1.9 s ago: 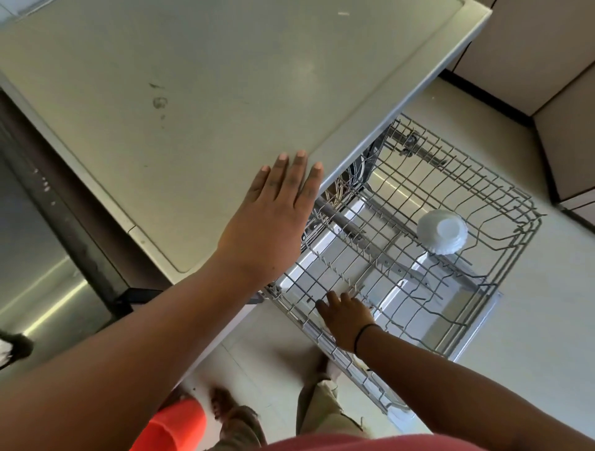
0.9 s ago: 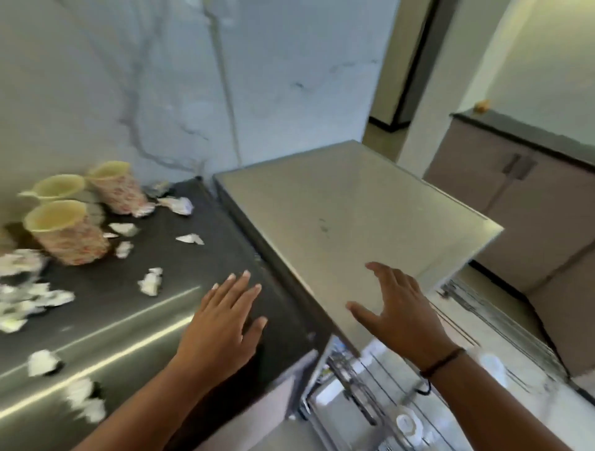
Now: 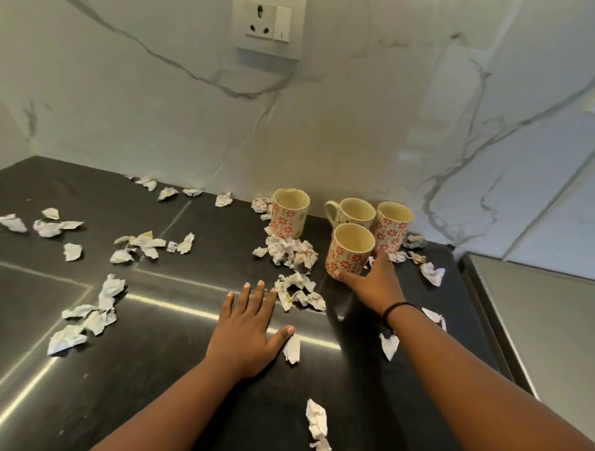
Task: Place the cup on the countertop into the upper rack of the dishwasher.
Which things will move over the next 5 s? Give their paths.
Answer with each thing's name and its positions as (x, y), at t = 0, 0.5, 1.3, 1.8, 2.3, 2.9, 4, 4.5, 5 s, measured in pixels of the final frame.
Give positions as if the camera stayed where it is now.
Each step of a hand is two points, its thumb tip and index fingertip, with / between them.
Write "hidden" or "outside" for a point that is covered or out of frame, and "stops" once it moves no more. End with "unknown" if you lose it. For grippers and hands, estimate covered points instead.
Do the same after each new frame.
cream mug with red flowers: (350, 251) (358, 252) outside outside outside hidden outside stops
left hand: (290, 324)/(273, 283) (289, 323)/(272, 282) outside outside outside outside outside/(476, 438) (307, 355)/(298, 309) (316, 329)/(299, 287)
right hand: (334, 272)/(368, 250) (343, 260)/(373, 240) outside outside outside outside outside (393, 356)/(415, 323) (368, 248)/(398, 233)

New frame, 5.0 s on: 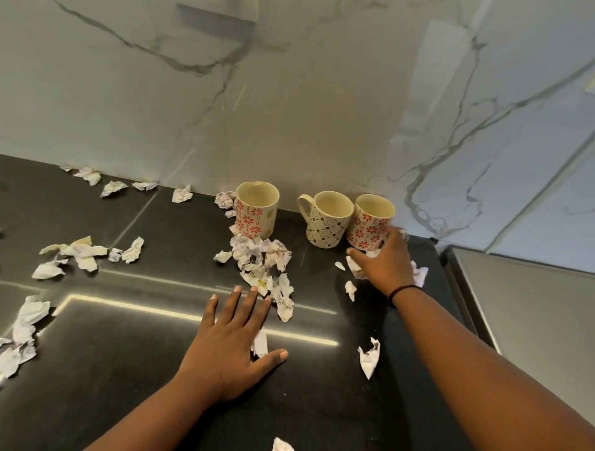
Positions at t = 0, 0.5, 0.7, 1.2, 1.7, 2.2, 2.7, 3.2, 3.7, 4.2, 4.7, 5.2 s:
cream mug with red flowers: (370, 222) (377, 222) (403, 235) outside hidden outside outside outside outside stops
left hand: (286, 348)/(268, 297) (285, 347)/(270, 290) (285, 348)/(269, 289) (413, 408)/(383, 317) outside outside outside outside outside outside (271, 385)/(257, 354) (261, 337)/(241, 290)
right hand: (346, 249)/(379, 230) (359, 224)/(392, 216) (388, 233)/(407, 228) outside/(573, 423) unknown

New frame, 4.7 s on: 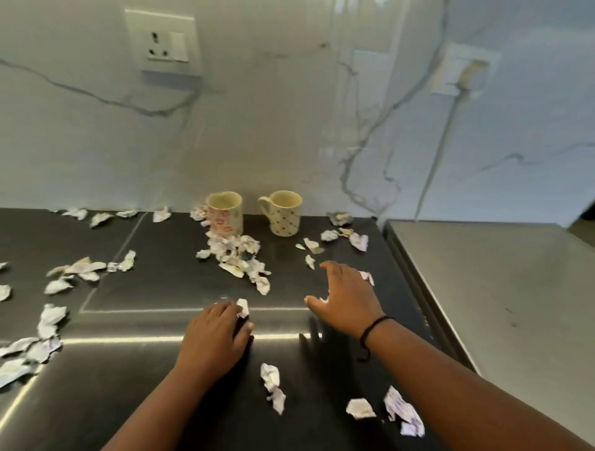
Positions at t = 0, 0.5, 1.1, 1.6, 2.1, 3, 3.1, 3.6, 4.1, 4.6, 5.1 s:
cream mug with dark lattice pattern: (284, 213) (284, 213) (312, 222) outside outside outside outside outside outside outside outside
left hand: (252, 324)/(241, 314) (242, 301)/(221, 271) (237, 297)/(213, 268) (433, 359)/(401, 295) outside outside outside outside outside outside outside
right hand: (306, 295)/(321, 263) (278, 229)/(308, 205) (308, 211)/(302, 220) outside outside outside outside outside outside outside outside

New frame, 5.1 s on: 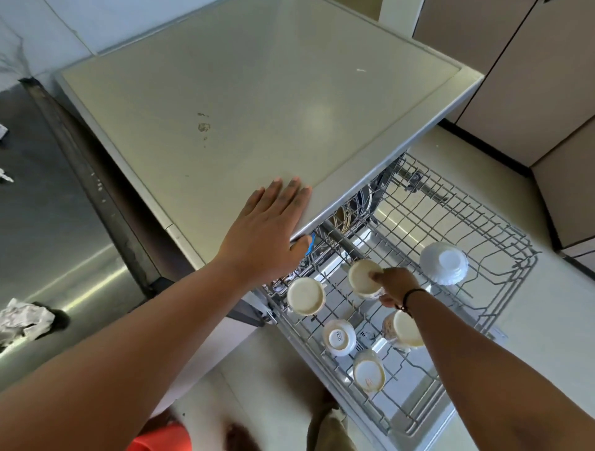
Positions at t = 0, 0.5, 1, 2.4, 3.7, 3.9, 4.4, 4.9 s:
cream mug with red flowers: outside outside outside outside outside outside (343, 312) (374, 277)
left hand: (309, 231)/(305, 179) (309, 231)/(305, 180) (307, 231)/(295, 183) outside outside outside (359, 397)/(329, 260) (407, 302)/(379, 245)
right hand: (371, 275)/(378, 284) (372, 277)/(382, 279) (390, 244)/(408, 229) outside outside outside (348, 282)/(299, 300) (387, 243)/(363, 267)

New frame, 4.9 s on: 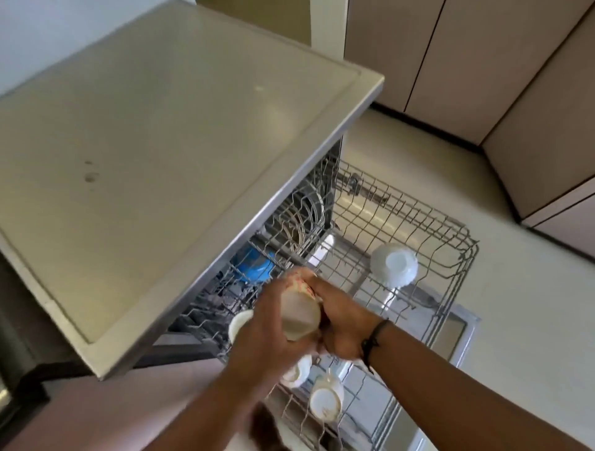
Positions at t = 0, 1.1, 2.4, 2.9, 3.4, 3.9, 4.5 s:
cream mug with red flowers: (299, 307) (258, 266) stops
grey wire upper dishwasher rack: (335, 293) (335, 293) (335, 293) (335, 293) (335, 293) (348, 283) (284, 240)
left hand: (329, 333)/(295, 274) (269, 266)/(244, 250) (444, 428)/(436, 411) unknown
right hand: (304, 269)/(285, 299) (319, 276)/(317, 249) (438, 306)/(466, 271) unknown

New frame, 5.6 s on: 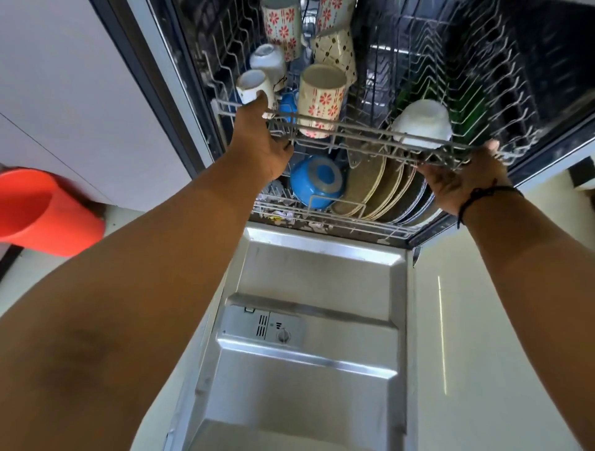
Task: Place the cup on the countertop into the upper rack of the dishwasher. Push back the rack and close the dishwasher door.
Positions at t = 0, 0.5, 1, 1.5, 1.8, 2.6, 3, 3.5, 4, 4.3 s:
grey wire upper dishwasher rack: (372, 79) (372, 126) (372, 126) (372, 126) (372, 126) (372, 126) hidden hidden hidden hidden
stainless steel dishwasher door: (311, 339) (311, 339) (311, 339) (302, 376) (318, 416) (369, 228) (435, 125) (456, 41) outside hidden
left hand: (270, 93)/(284, 102) (201, 372)/(212, 386) outside outside outside (89, 150)/(97, 130) outside outside outside outside
right hand: (474, 143)/(439, 155) (425, 426)/(396, 437) outside outside outside outside outside (563, 89)/outside outside outside

